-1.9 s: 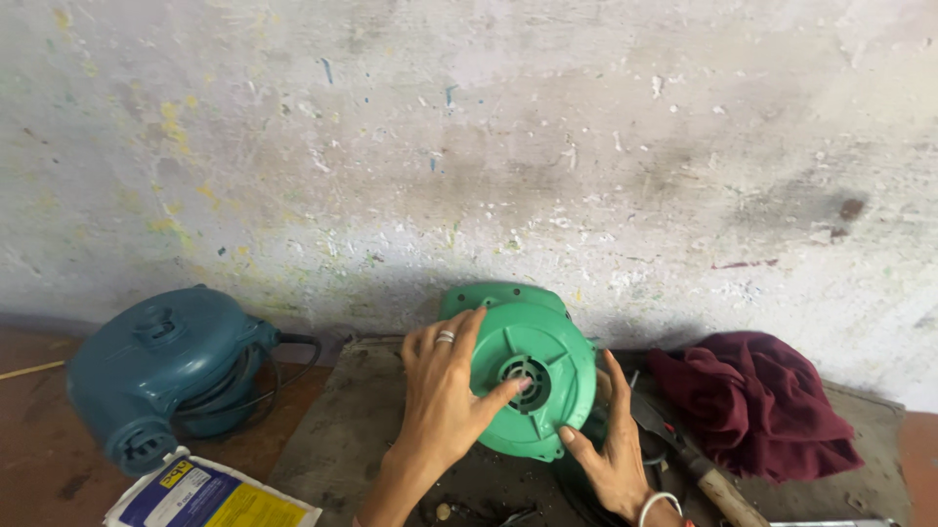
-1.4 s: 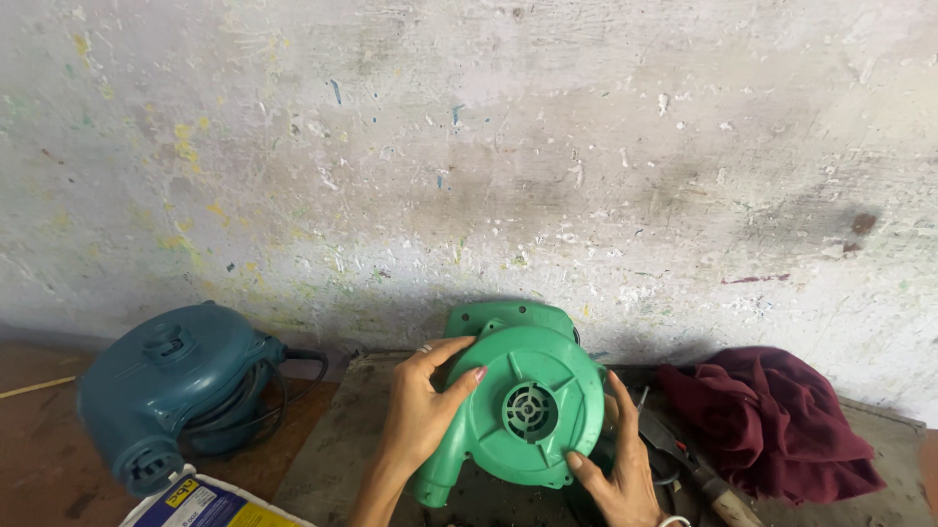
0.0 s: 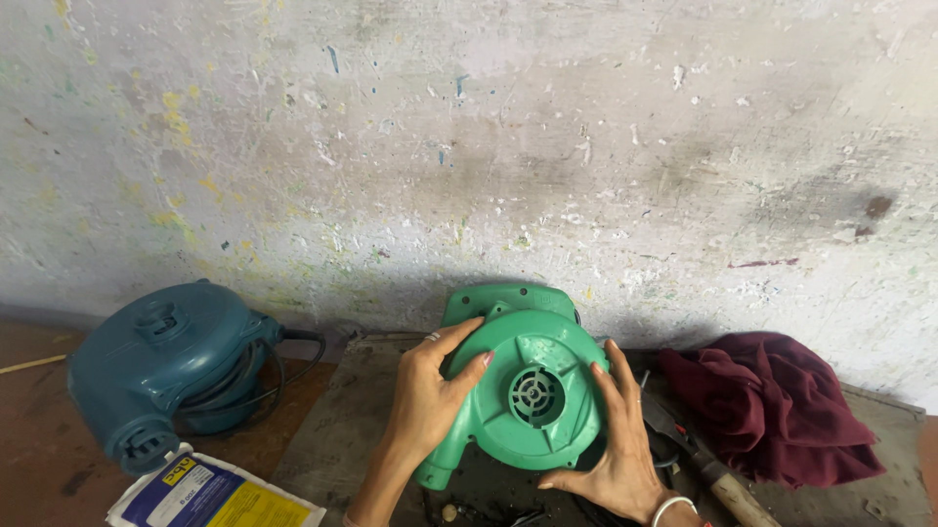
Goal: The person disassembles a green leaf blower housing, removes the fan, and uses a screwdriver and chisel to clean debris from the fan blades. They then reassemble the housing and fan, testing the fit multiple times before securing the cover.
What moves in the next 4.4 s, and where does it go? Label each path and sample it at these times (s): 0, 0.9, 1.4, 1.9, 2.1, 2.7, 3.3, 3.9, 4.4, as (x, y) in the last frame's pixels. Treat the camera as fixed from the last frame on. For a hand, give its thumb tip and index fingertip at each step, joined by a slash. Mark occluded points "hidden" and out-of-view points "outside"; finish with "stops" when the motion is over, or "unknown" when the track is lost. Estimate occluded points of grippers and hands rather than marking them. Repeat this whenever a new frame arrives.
left hand: (487, 358)/(478, 321) (493, 370)/(485, 322) (504, 377)/(493, 325) (495, 361)/(492, 323) (463, 342)/(487, 331) (465, 482)/(432, 385) (459, 465)/(433, 410) (469, 413)/(478, 405) (472, 410)/(484, 408)

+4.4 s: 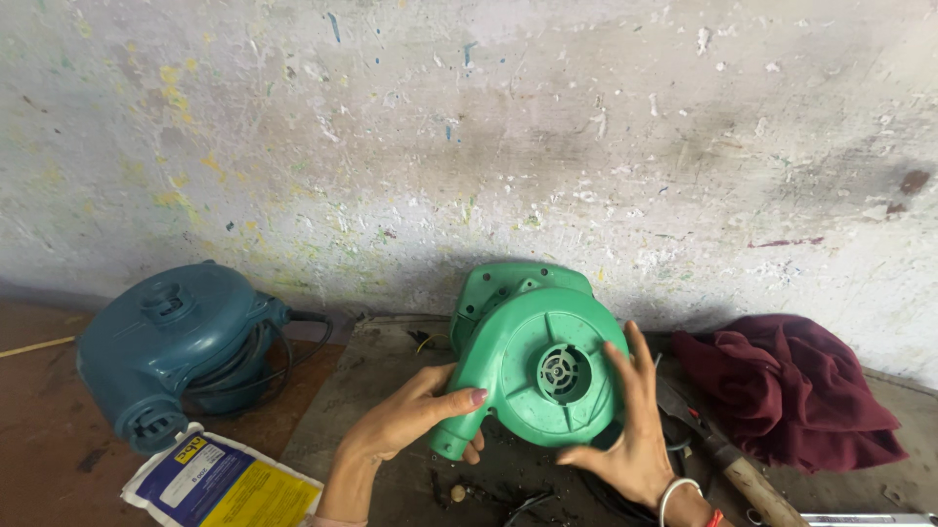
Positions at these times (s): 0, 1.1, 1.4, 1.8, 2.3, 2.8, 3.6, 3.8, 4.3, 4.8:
green leaf blower: (542, 359) (539, 364) (539, 359) (537, 363) (535, 373) (538, 383) (548, 389) (552, 389) (548, 379) (542, 372)
left hand: (480, 392)/(492, 391) (481, 393)/(484, 398) (470, 369)/(483, 391) (486, 377)/(488, 379) (490, 399)/(492, 383) (508, 417)/(508, 383) (526, 429)/(506, 392) (533, 424)/(503, 390) (515, 388)/(488, 361) (502, 373)/(480, 357)
right hand: (553, 462)/(610, 341) (623, 380)/(602, 366) (618, 380)/(603, 381) (613, 388)/(592, 397) (604, 401)/(590, 415) (604, 399)/(597, 421) (621, 382)/(603, 405) (631, 380)/(603, 393) (621, 385)/(603, 400) (597, 396)/(594, 402)

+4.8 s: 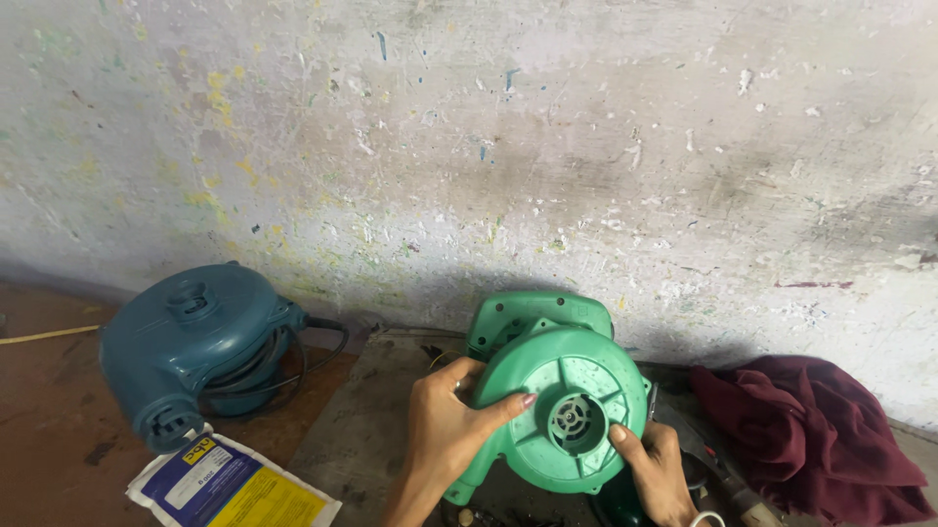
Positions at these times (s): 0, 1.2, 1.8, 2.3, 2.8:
green leaf blower: (560, 400) (570, 398) (567, 400) (563, 405) (543, 428)
small screw: hidden (423, 444) (451, 404) (482, 358) (511, 376)
left hand: (525, 398)/(502, 379) (414, 459)/(414, 437) (423, 417)/(412, 412) (473, 370)/(473, 352) (504, 384)/(502, 369)
right hand: (612, 428)/(607, 434) (642, 406)/(622, 413) (635, 409)/(619, 411) (631, 413)/(614, 411) (599, 441)/(599, 429)

